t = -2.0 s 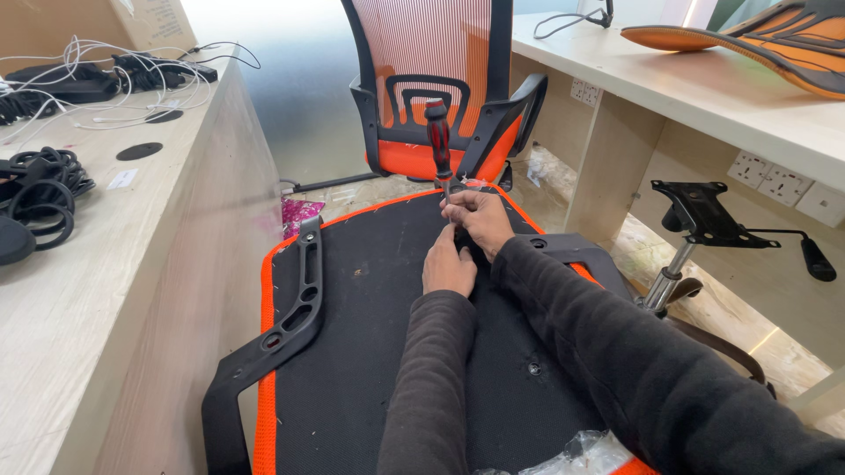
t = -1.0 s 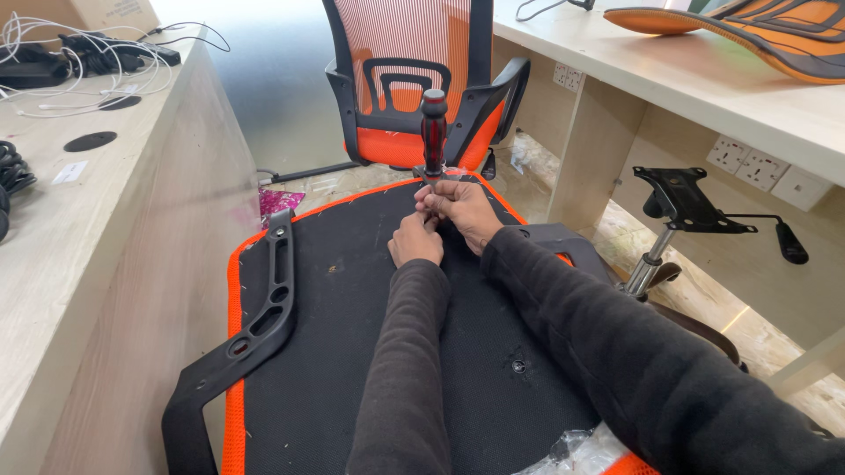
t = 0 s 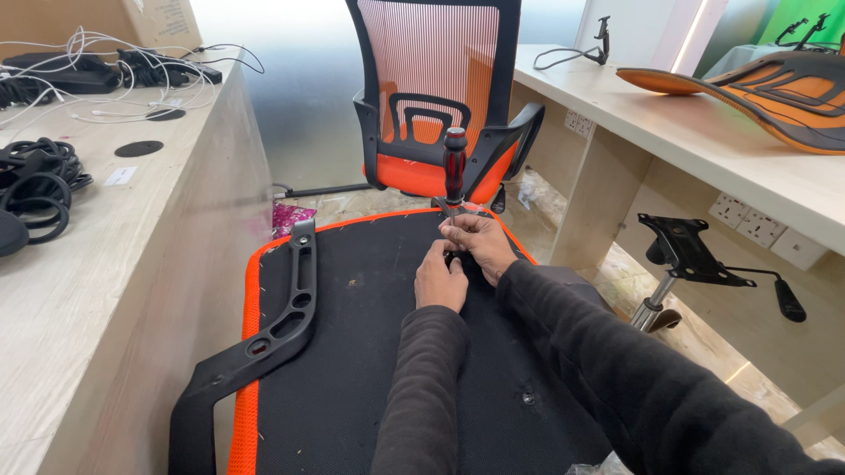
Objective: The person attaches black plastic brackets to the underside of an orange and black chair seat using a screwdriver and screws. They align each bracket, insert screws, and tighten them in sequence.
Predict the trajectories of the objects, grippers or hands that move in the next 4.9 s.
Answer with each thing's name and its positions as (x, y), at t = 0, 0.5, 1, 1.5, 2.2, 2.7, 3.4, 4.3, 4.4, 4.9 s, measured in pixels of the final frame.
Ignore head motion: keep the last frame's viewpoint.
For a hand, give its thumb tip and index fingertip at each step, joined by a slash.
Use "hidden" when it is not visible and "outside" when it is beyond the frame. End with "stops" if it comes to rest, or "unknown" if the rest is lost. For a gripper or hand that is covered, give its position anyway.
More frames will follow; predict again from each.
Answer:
red and black screwdriver: (454, 190) (462, 189) (468, 188) (459, 186) (461, 187) (462, 203) (458, 199) (466, 214) (466, 215) (472, 217)
left hand: (457, 260)/(453, 249) (466, 261)/(460, 244) (467, 266)/(461, 249) (468, 265)/(459, 248) (466, 268)/(455, 250) (466, 289)/(453, 262) (473, 290)/(450, 255) (459, 259)/(455, 256) stops
right hand: (445, 229)/(442, 227) (453, 227)/(452, 229) (459, 224)/(451, 226) (457, 225)/(454, 222) (455, 224)/(448, 225) (451, 237)/(449, 236) (448, 238)/(448, 238) (455, 243)/(455, 246) stops

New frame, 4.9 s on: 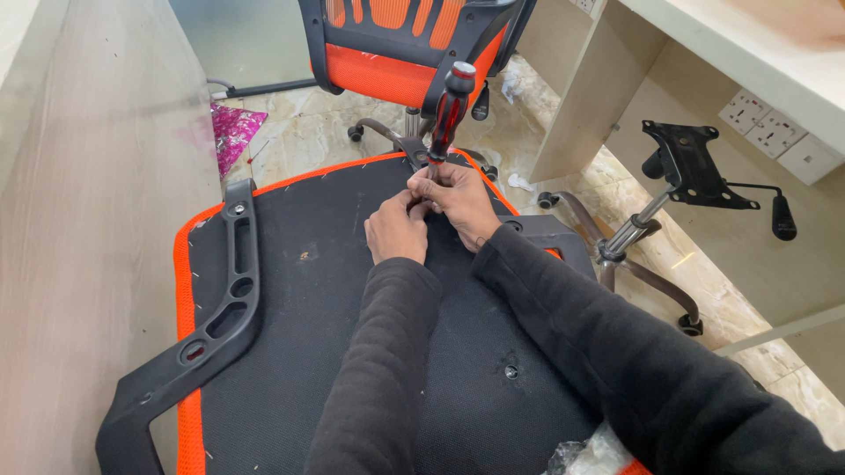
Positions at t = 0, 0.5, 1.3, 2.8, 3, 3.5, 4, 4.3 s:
red and black screwdriver: (441, 142) (424, 146) (421, 142) (419, 144) (413, 143) (422, 144) (407, 144) (402, 142)
right hand: (417, 179)/(414, 181) (416, 183)/(414, 187) (411, 179)/(413, 179) (408, 179)/(413, 180) (410, 179)/(409, 179) (407, 179)/(413, 177) (408, 179)/(403, 177) (409, 146)/(390, 140)

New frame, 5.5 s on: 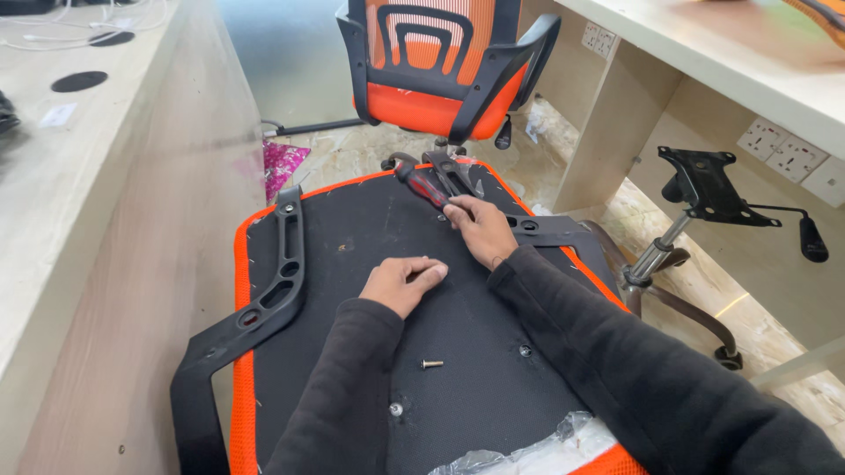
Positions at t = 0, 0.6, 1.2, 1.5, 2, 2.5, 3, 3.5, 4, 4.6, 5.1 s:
red and black screwdriver: (440, 201) (427, 289) (421, 276) (426, 277) (396, 298) stops
silver screw: (432, 364) (437, 382) (358, 254) (360, 245) (363, 231) (357, 244) (351, 257) (343, 256) (335, 255) (340, 255) (334, 262)
left hand: (444, 274)/(442, 267) (433, 402)/(426, 383) (355, 257)/(351, 256) (338, 219)/(334, 215) (362, 232)/(350, 230) (369, 240)/(358, 230) (406, 305)/(402, 279) (390, 294)/(384, 276) (328, 254)/(324, 232) (334, 272)/(325, 245) (335, 271)/(323, 242)
right hand: (447, 209)/(446, 202) (435, 263)/(440, 246) (425, 262)/(427, 241) (439, 277)/(429, 258) (373, 235)/(363, 221) (368, 248)/(360, 238) (353, 257)/(348, 247) (345, 257)/(343, 252) (345, 259)/(336, 256) (340, 261)/(338, 249) (340, 253)/(332, 248)

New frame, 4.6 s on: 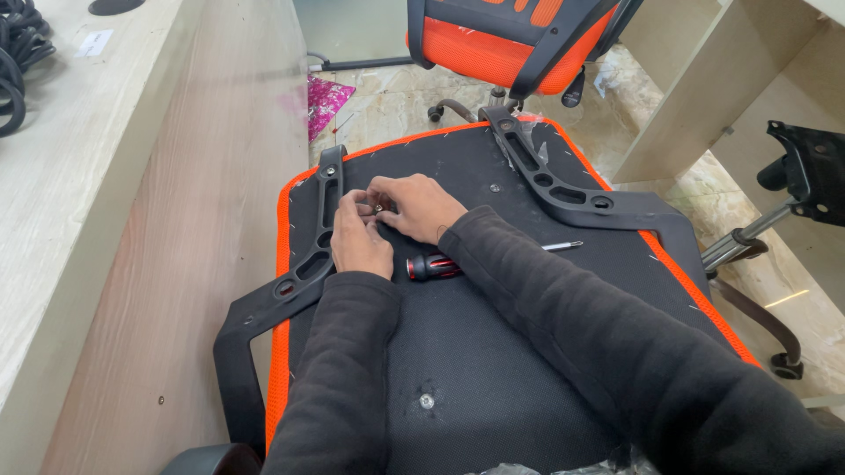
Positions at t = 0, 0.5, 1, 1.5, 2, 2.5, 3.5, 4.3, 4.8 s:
red and black screwdriver: (453, 265) (453, 265) (453, 265) (453, 265) (453, 265) (480, 272) (366, 155) (341, 159) (344, 159)
left hand: (372, 227)/(363, 197) (373, 226)/(361, 193) (371, 223)/(359, 190) (367, 225)/(358, 191) (375, 223)/(379, 201) (374, 224)/(382, 199) (382, 217)/(370, 189) (380, 213)/(369, 189) (378, 210)/(368, 190)
right hand: (378, 216)/(377, 201) (379, 207)/(371, 200) (375, 213)/(378, 201) (373, 211)/(378, 203) (397, 217)/(398, 202) (496, 249)/(498, 244) (377, 173)/(371, 169) (365, 172)/(358, 165) (370, 175)/(362, 174)

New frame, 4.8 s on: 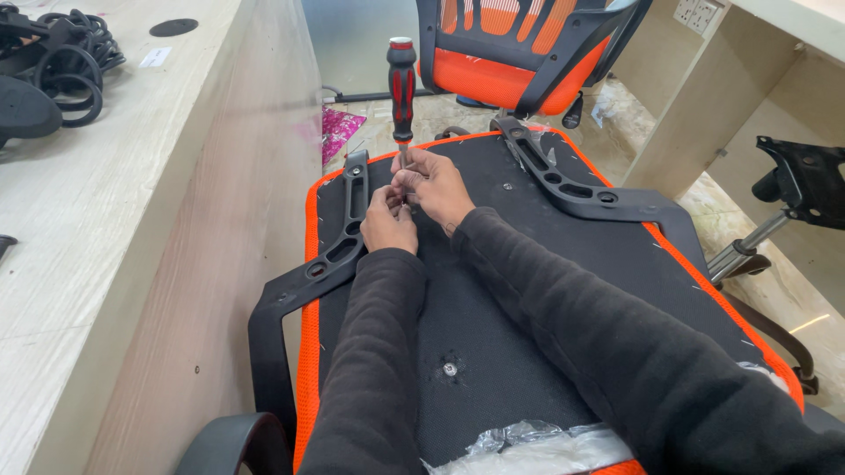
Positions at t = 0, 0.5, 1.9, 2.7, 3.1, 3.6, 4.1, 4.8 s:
red and black screwdriver: (403, 131) (388, 137) (388, 140) (374, 141) stops
right hand: (402, 173)/(394, 172) (398, 181)/(394, 179) (394, 164)/(387, 167) (377, 151)/(371, 138) (376, 148)/(368, 135) (374, 158)/(376, 144) (386, 171)/(384, 171) (393, 173)/(392, 171)

